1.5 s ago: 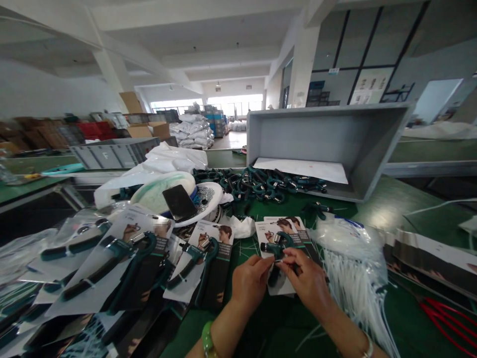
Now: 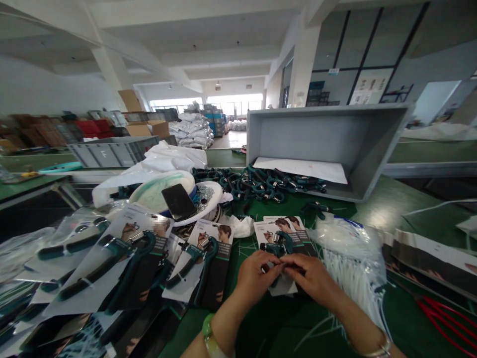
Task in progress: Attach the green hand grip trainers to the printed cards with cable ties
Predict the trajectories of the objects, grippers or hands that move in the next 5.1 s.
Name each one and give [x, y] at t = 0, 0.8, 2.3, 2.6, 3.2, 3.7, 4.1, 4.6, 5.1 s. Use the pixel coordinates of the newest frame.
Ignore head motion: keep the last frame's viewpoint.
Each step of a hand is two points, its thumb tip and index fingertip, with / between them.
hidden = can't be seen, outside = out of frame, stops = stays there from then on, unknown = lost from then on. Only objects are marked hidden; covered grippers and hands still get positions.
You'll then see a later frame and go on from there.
green hand grip trainer: [278, 250] [278, 249] [283, 248] [280, 248] [281, 250] [286, 246] stops
red-handled scissors: [438, 314] [438, 314] [438, 314] [438, 314] [436, 314] [369, 285] [320, 265] [312, 263] [313, 264]
white cable tie: [280, 264] [282, 264] [277, 266] [282, 263] [284, 258] [286, 254] stops
left hand: [281, 267]/[282, 266] [281, 267]/[281, 270] [276, 268]/[271, 263] [281, 261]/[274, 261] [279, 263]/[274, 258] [290, 259]/[291, 260] [285, 255]/[286, 261] [288, 255]/[288, 260] [290, 256]/[289, 262]
right hand: [286, 267]/[278, 263] [287, 265]/[283, 268] [292, 282]/[289, 290] [297, 276]/[296, 283] [429, 305]/[435, 306] unknown

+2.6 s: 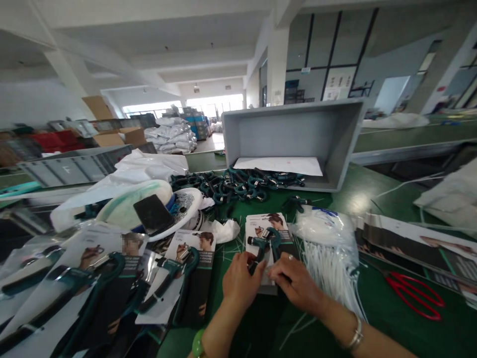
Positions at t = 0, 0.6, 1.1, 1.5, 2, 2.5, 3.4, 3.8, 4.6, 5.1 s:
green hand grip trainer: [265, 247] [266, 248] [271, 244] [273, 243] [273, 243] [273, 243] [273, 243] [273, 243] [174, 259] [174, 270]
printed card: [269, 256] [269, 256] [269, 256] [269, 256] [269, 256] [269, 256] [269, 256] [269, 256] [176, 274] [175, 281]
red-handled scissors: [402, 285] [401, 288] [342, 272] [297, 259] [292, 258] [293, 259] [291, 266] [288, 263] [354, 282] [400, 296]
white cable tie: [261, 265] [264, 259] [266, 254] [268, 251] [268, 252] [269, 252] [260, 266] [261, 266] hidden hidden
left hand: [261, 262]/[256, 262] [260, 264]/[256, 259] [270, 258]/[272, 259] [266, 255]/[267, 260] [268, 255]/[269, 259] [270, 255]/[270, 261] [260, 265]/[255, 266] [260, 266]/[256, 265] [140, 286]/[137, 278] [146, 306]/[141, 307]
right hand: [276, 275]/[276, 282] [395, 281]/[400, 280] unknown

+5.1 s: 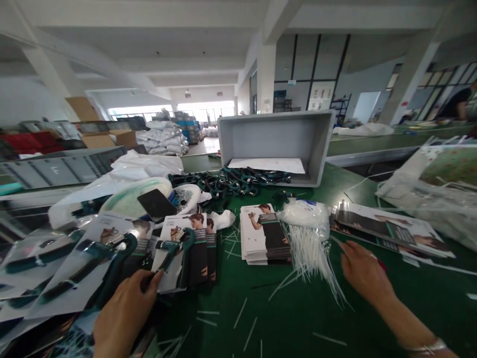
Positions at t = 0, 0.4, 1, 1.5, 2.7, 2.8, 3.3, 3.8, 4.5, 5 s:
printed card: [264, 232] [264, 232] [265, 229] [262, 224] [260, 225] [260, 224] [264, 223] [265, 223] [270, 234] [282, 241]
white cable tie: hidden hidden [309, 243] [306, 239] [272, 223] [274, 220] [279, 217] [280, 221] [273, 230] [269, 229]
left hand: [160, 270]/[153, 275] [168, 270]/[154, 261] [261, 235]/[249, 227] [248, 224]/[242, 224] [256, 226]/[247, 216] [257, 225]/[248, 216] [253, 218]/[253, 215] [257, 219]/[256, 215] [270, 229]/[260, 219] [269, 235]/[269, 222]
right hand: [343, 255]/[337, 245] [304, 251]/[303, 254] [311, 238]/[308, 241] [306, 237]/[308, 238] [271, 220]/[273, 225] [271, 218]/[274, 222] [276, 212]/[280, 217] [273, 217]/[276, 223] [276, 233]/[272, 229] unknown

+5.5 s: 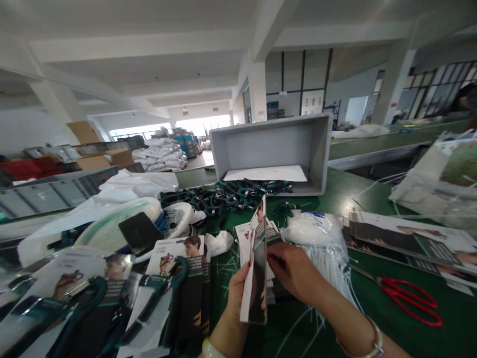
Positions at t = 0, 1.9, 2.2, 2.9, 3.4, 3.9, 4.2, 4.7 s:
printed card: [258, 264] [271, 257] [277, 258] [258, 253] [261, 255] [259, 246] [260, 246] [265, 258]
white cable tie: hidden hidden hidden [314, 294] [293, 281] [289, 275] [281, 276] [275, 267]
left hand: [253, 262]/[261, 266] [260, 262]/[260, 250] [265, 262]/[262, 244] [254, 254]/[251, 244] [259, 267]/[253, 245] [250, 250]/[245, 238] [254, 250]/[250, 238] [260, 268]/[258, 276]

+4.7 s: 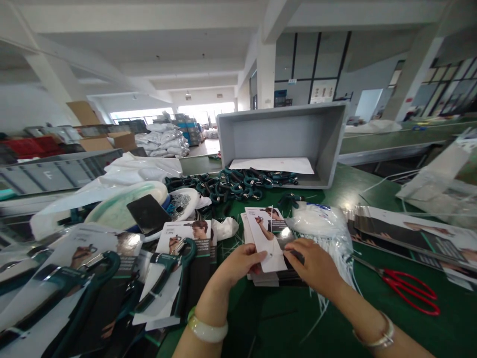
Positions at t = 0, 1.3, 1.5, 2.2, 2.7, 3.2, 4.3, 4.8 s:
printed card: [274, 244] [281, 227] [279, 229] [277, 234] [275, 241] [268, 236] [269, 238] [271, 242]
green hand grip trainer: [291, 201] [291, 201] [291, 201] [291, 201] [291, 201] [291, 201] [286, 199] [265, 232]
white cable tie: [282, 253] [288, 249] [285, 250] [284, 256] [260, 245] [247, 242] [245, 243] hidden
left hand: [269, 253]/[266, 260] [285, 242]/[283, 249] [281, 241]/[281, 248] [276, 237]/[275, 242] [267, 243]/[266, 247] [255, 240]/[246, 235] [258, 250]/[256, 237] [245, 233]/[244, 227]
right hand: [286, 254]/[284, 254] [299, 257]/[293, 245] [297, 259]/[291, 246] [295, 264]/[288, 249] [288, 265]/[279, 255] [272, 249]/[272, 240] [277, 195]/[279, 195] [283, 237]/[277, 234]

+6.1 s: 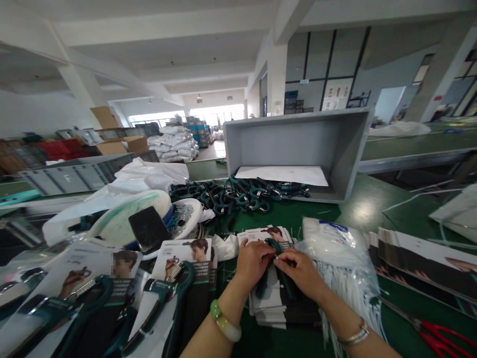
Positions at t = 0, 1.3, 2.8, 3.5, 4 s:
green hand grip trainer: [272, 255] [274, 258] [270, 268] [264, 266] [264, 266]
left hand: [272, 255]/[279, 253] [271, 253]/[277, 256] [261, 258]/[256, 248] [250, 291]/[257, 284] [249, 291]/[258, 284]
right hand: [276, 260]/[277, 267] [276, 258]/[271, 258] [288, 292]/[281, 293] [263, 287]/[263, 287] [264, 287]/[265, 288]

